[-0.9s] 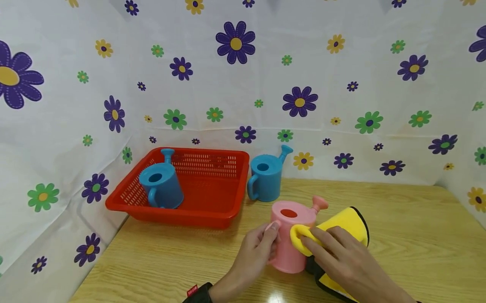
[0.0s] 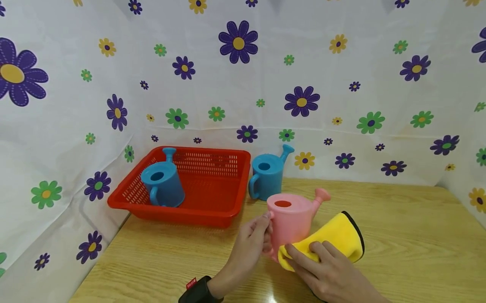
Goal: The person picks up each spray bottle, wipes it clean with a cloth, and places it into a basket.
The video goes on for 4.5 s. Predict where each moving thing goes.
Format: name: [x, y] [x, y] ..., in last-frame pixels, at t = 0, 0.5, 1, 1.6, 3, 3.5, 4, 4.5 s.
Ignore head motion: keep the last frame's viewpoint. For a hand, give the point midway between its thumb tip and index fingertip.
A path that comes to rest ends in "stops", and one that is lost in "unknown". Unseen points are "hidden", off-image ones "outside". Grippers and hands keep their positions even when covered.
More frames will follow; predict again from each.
pink watering can: [290, 226] [288, 227] [288, 239] [288, 249] [283, 235] [279, 230] [279, 232] [283, 242]
left hand: [262, 217] [254, 211] [256, 221] [259, 225] [246, 218] [241, 214] [241, 214] [246, 220]
right hand: [279, 269] [278, 281] [283, 268] [298, 238] [285, 269] [288, 275] [289, 273] [296, 253]

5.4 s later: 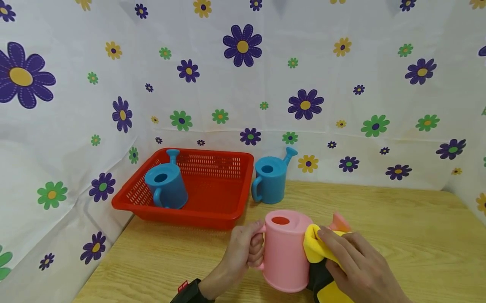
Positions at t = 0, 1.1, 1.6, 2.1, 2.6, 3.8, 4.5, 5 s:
pink watering can: [287, 251] [281, 239] [272, 228] [271, 229] [279, 238] [288, 252] [282, 240] [279, 230]
yellow and black cloth: [322, 251] [333, 249] [334, 249] [334, 247] [335, 246] [328, 259] [318, 265] [321, 262]
left hand: [249, 228] [241, 220] [231, 213] [230, 214] [237, 220] [249, 236] [242, 226] [241, 221]
right hand: [310, 240] [290, 274] [293, 272] [299, 264] [301, 259] [319, 243] [309, 251] [304, 252]

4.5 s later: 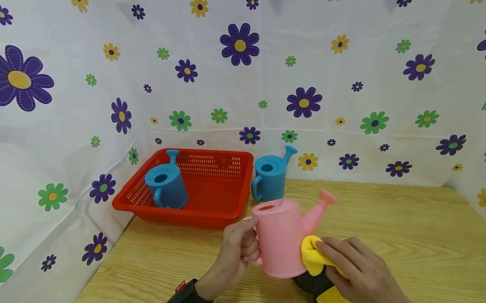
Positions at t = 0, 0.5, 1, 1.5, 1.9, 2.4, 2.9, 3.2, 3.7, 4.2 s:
pink watering can: [281, 238] [279, 228] [276, 220] [274, 214] [276, 214] [277, 215] [280, 218] [281, 224] stops
yellow and black cloth: [317, 263] [320, 259] [314, 256] [307, 252] [309, 246] [308, 254] [307, 256] [317, 263] [327, 260] [323, 263]
left hand: [241, 225] [241, 220] [237, 215] [237, 215] stops

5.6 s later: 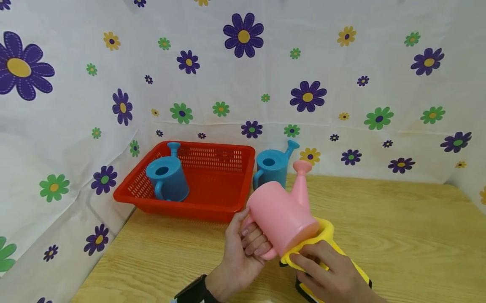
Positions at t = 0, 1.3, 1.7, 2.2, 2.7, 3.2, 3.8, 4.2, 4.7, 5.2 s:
yellow and black cloth: [323, 242] [322, 241] [322, 259] [329, 260] [326, 260] [322, 259] [325, 241] [326, 243] [327, 243] [322, 238]
right hand: [282, 259] [286, 259] [304, 239] [319, 227] [316, 229] [307, 239] [284, 255] [279, 260] [280, 262] [289, 253]

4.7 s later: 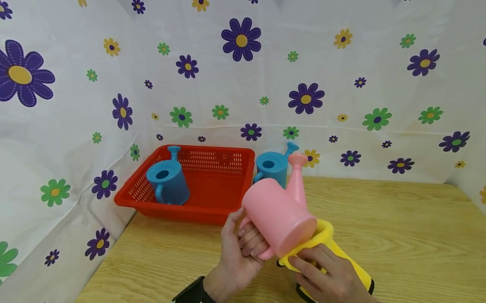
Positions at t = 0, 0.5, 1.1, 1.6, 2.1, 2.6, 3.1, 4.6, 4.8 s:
pink watering can: [278, 216] [277, 218] [277, 222] [282, 222] [289, 225] [290, 235] [292, 225] [292, 242] [294, 242]
yellow and black cloth: [327, 244] [322, 239] [320, 256] [336, 255] [339, 258] [336, 270] [316, 256] [326, 268] [332, 270]
left hand: [235, 216] [235, 217] [236, 218] [248, 223] [269, 240] [277, 250] [274, 242] [270, 255] [271, 259]
right hand: [280, 263] [289, 254] [304, 244] [333, 222] [329, 220] [296, 228] [283, 259] [301, 246] [301, 241]

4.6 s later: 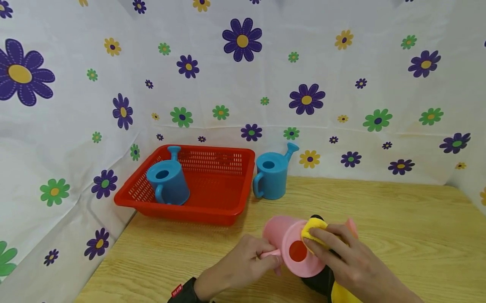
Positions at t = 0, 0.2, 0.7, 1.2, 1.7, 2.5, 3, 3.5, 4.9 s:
pink watering can: [292, 243] [294, 243] [295, 241] [292, 238] [288, 231] [288, 238] [305, 267] [308, 269] [296, 244]
yellow and black cloth: [327, 269] [332, 272] [334, 271] [333, 271] [330, 269] [376, 246] [356, 231] [356, 231] [342, 246]
left hand: [270, 256] [271, 260] [271, 259] [268, 257] [270, 251] [261, 261] [272, 278] [275, 285] [270, 272]
right hand: [301, 247] [301, 242] [306, 239] [309, 239] [309, 245] [366, 206] [288, 239] [290, 229] [285, 297]

